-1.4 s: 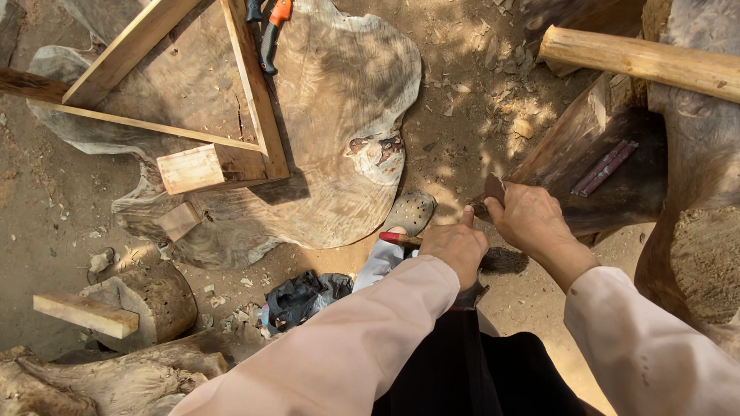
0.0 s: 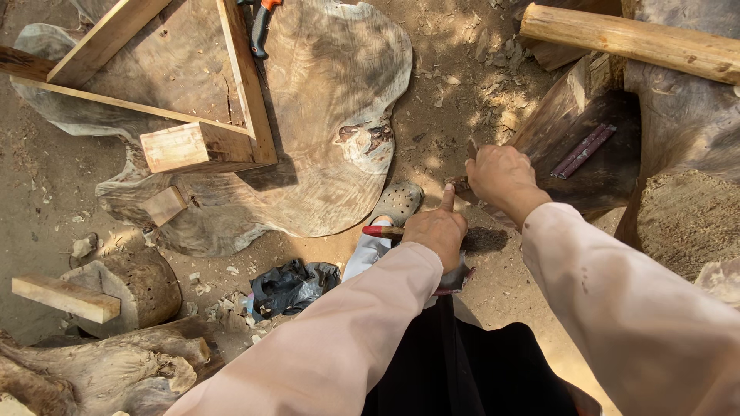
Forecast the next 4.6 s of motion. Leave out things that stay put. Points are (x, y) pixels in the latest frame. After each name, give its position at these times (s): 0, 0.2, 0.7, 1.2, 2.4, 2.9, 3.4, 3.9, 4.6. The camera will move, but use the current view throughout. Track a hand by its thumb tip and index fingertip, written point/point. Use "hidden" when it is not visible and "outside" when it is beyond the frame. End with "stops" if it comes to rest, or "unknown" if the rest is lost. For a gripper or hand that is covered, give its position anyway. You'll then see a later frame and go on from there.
round maroon sanding disc: (474, 151) (471, 161) (478, 148) (475, 164) (495, 177) (478, 154) (480, 170) (456, 198) (450, 200)
red-tipped brush bunched with sandpaper: (435, 238) (433, 236) (433, 232) (434, 237) (439, 254) (444, 247) (447, 252) stops
left hand: (446, 247)/(455, 233) (446, 249)/(455, 231) (441, 242)/(455, 230) (443, 247)/(455, 229) (446, 266)/(457, 255) (449, 256)/(463, 245) (452, 258)/(470, 243) (455, 263)/(465, 250) (455, 266)/(464, 257)
right hand: (466, 164)/(484, 176) (466, 164)/(483, 174) (466, 158)/(485, 169) (471, 169)/(489, 182) (480, 170)/(506, 191) (468, 158)/(488, 177) (468, 169)/(489, 182) (468, 212)/(474, 197) (468, 214)/(468, 197)

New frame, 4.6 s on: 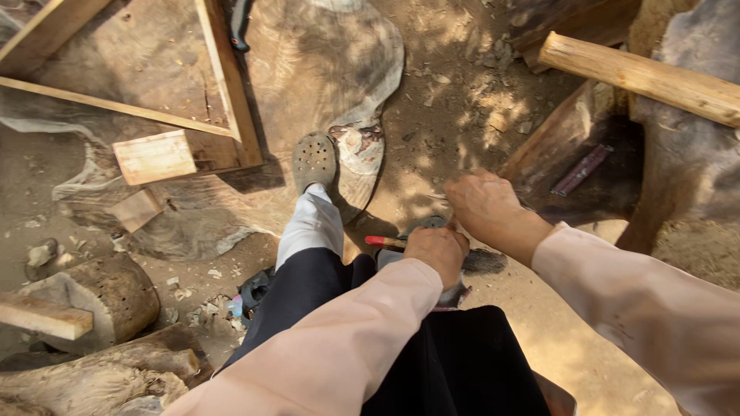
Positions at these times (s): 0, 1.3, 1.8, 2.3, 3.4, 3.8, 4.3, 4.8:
round maroon sanding disc: (439, 196) (499, 194) (509, 214) (462, 175) (481, 182) (472, 182) (475, 183) (454, 182)
red-tipped brush bunched with sandpaper: (436, 252) (429, 255) (429, 256) (429, 258) (439, 268) stops
left hand: (446, 261)/(454, 251) (438, 265)/(449, 251) (438, 268)/(449, 263) (439, 269)/(449, 260) (445, 277)/(458, 265) stops
right hand: (457, 210)/(457, 194) (491, 193)/(502, 194) (495, 215)/(505, 219) (463, 184)/(482, 184) (482, 192)/(500, 192) (477, 194)/(495, 192) (476, 195)/(490, 191) (462, 195)/(472, 185)

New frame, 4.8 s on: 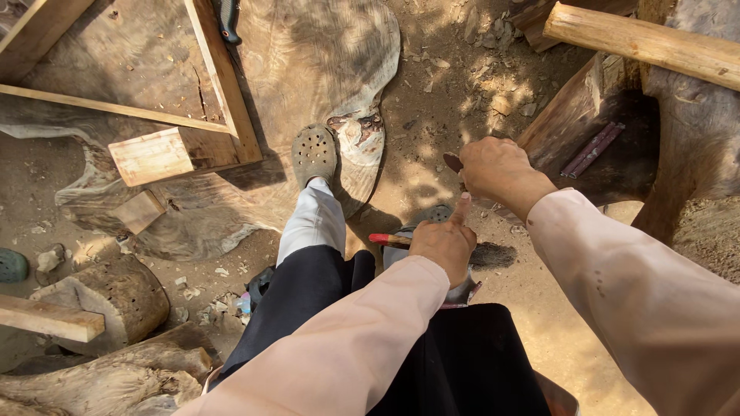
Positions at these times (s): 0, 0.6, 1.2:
round maroon sanding disc: (454, 163) (440, 133) (506, 161)
red-tipped brush bunched with sandpaper: (443, 248) (441, 250) (426, 243)
left hand: (449, 256)/(464, 240) (445, 260)/(457, 244) (445, 252)/(446, 238)
right hand: (463, 176)/(473, 165) (444, 154)/(459, 155) (498, 154)/(519, 161)

